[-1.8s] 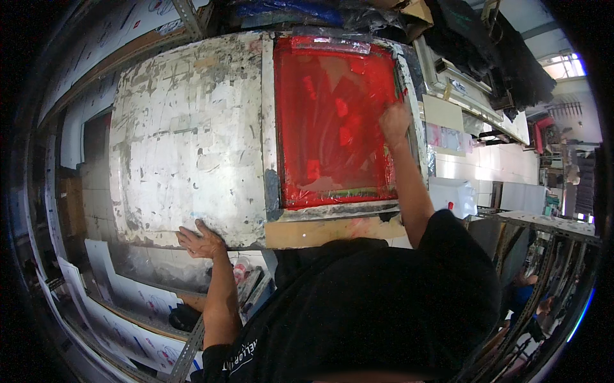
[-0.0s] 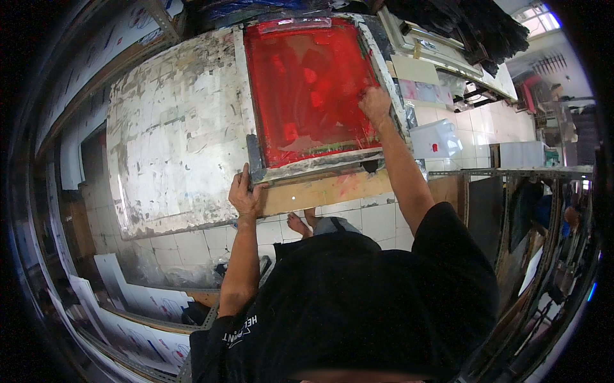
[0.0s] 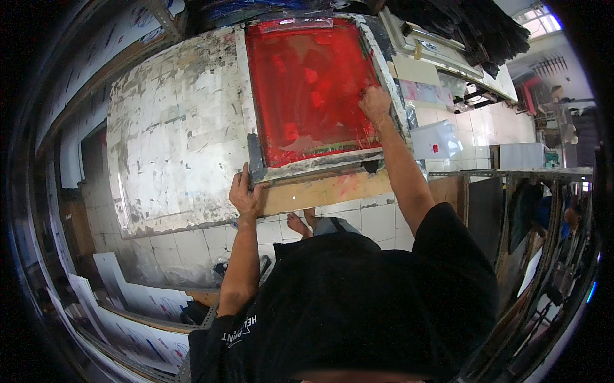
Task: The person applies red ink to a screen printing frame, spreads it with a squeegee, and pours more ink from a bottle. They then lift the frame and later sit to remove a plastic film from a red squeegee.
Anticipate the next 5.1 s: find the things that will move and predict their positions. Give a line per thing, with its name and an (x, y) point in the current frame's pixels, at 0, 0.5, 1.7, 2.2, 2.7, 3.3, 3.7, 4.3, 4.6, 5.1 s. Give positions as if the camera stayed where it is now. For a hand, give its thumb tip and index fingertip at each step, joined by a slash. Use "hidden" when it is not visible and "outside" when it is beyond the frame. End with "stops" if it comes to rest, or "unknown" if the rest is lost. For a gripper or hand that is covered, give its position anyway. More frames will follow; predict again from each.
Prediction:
small red-stained rag: (366, 91) (355, 113) (374, 119) stops
white plastic jug: (435, 141) (435, 141) (435, 141) (430, 131) (417, 101) (415, 96) (419, 115) (418, 124) (428, 128) (441, 118)
right hand: (363, 102)/(364, 101) (356, 117)/(354, 114) (378, 128)/(379, 121) (417, 138)/(435, 130) (407, 109)/(418, 94) (403, 96)/(408, 84) (409, 116)/(412, 102) (409, 124)/(411, 111) (420, 131)/(426, 114) (429, 120)/(444, 119)

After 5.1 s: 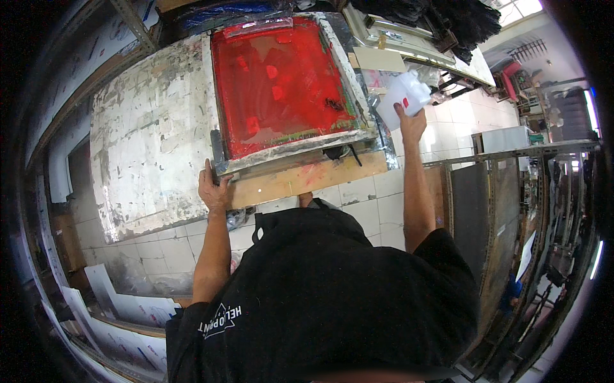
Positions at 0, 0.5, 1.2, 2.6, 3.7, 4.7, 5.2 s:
small red-stained rag: (333, 104) (333, 104) (325, 73) (304, 48) (312, 69) (324, 75) (325, 67)
right hand: (396, 105)/(412, 103) (384, 141)/(401, 133) (327, 76)/(325, 73) (305, 51)/(306, 48) (316, 69)/(313, 65) (328, 76)/(330, 75) (329, 69)/(331, 68)

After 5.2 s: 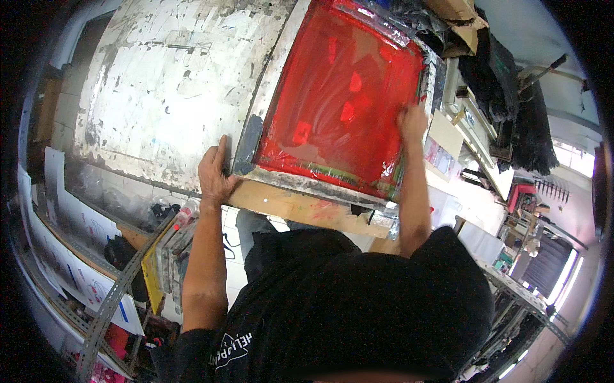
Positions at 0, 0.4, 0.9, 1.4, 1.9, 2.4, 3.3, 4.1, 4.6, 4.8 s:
small red-stained rag: (403, 110) (414, 79) (392, 107) (395, 81) (372, 132) (376, 137) (409, 90) (401, 128) (362, 151) (390, 85)
right hand: (402, 112)/(405, 112) (413, 81)/(415, 82) (390, 108)/(392, 105) (392, 82)/(394, 78) (369, 134)/(371, 130) (376, 139)/(377, 134) (406, 92)/(406, 89) (400, 130)/(402, 128) (359, 151)/(360, 146) (390, 85)/(390, 81)

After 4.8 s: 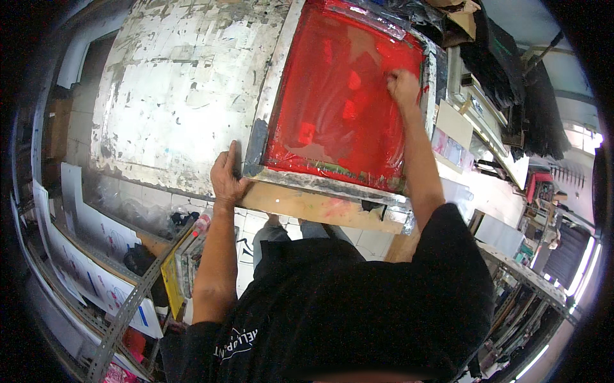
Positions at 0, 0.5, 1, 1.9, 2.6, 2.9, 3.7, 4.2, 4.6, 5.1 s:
small red-stained rag: (390, 78) (392, 86) (395, 87) (395, 84) (398, 83) (404, 80) (403, 88) (407, 93) (412, 104) (412, 120)
left hand: (259, 176)/(233, 140) (260, 176)/(234, 141) (260, 179)/(234, 141) (260, 178)/(234, 141) (260, 179)/(235, 142) (259, 177)/(234, 142) (258, 177)/(234, 142) (256, 176)/(233, 142) (256, 175)/(234, 142) (249, 166)/(232, 139)
right hand: (390, 78)/(390, 74) (394, 89)/(395, 83) (393, 90)/(394, 84) (393, 86)/(394, 78) (401, 88)/(400, 80) (405, 83)/(406, 75) (404, 92)/(406, 86) (407, 98)/(410, 91) (410, 108)/(411, 99) (408, 119)/(410, 115)

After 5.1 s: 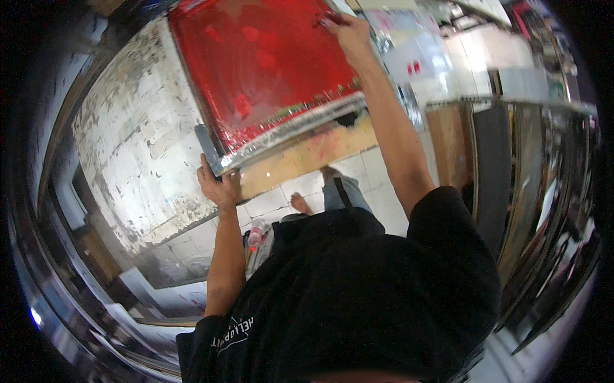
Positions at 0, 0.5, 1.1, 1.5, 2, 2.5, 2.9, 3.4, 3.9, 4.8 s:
screen printing frame with red ink: (265, 59) (246, 51) (210, 89) (203, 135) (226, 118) (251, 100) (273, 87) (265, 37) (267, 26) (266, 32)
small red-stained rag: (329, 20) (397, 153) (336, 179) (276, 182) hidden hidden hidden hidden hidden hidden
black cloth: (347, 119) (347, 119) (347, 119) (347, 119) (347, 119) (347, 119) (347, 119) (347, 119) (342, 93) (389, 107)
left hand: (230, 164)/(202, 154) (219, 151)/(195, 144) (207, 156)/(202, 158) (220, 156)/(208, 154) (232, 170)/(216, 166) (227, 159)/(205, 157) (225, 158)/(198, 151) (213, 147)/(188, 142) (182, 153)/(162, 151) (190, 150)/(176, 143)
right hand: (324, 22)/(324, 18) (399, 155)/(401, 144) (336, 181)/(336, 176) (272, 184)/(272, 181) (251, 166)/(251, 164) (250, 181)/(251, 174) (290, 199)/(291, 187) (371, 156)/(380, 146) (339, 104)/(350, 96) (392, 110)/(400, 99)

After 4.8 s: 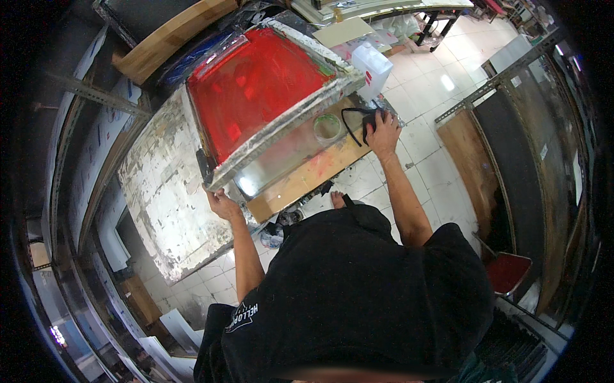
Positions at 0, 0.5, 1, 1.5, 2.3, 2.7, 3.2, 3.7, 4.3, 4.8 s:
screen printing frame with red ink: (261, 88) (263, 96) (257, 101) stops
black cloth: (371, 121) (371, 126) (369, 128) (364, 116) (340, 127) (340, 127) (340, 127) (340, 127) (340, 127) hidden
ink-stained squeegee: (220, 56) (220, 56) (220, 56) (220, 56) (228, 57) (238, 64) (298, 117) (258, 53) (264, 91) (262, 128)
left hand: (219, 185)/(208, 180) (242, 192)/(218, 190) (249, 191)/(224, 190) (252, 190)/(224, 188) (254, 196)/(225, 197) (254, 196)/(225, 196) (254, 190)/(225, 192) (252, 194)/(225, 196) (254, 193)/(223, 195) (256, 189)/(225, 193)
right hand: (380, 124)/(382, 112) (377, 128)/(380, 121) (378, 129)/(378, 116) (372, 121)/(380, 102) (227, 66)/(211, 51) (241, 75)/(224, 55) (308, 132)/(282, 107) (267, 62)/(249, 47) (273, 100)/(249, 81) (273, 136)/(247, 118)

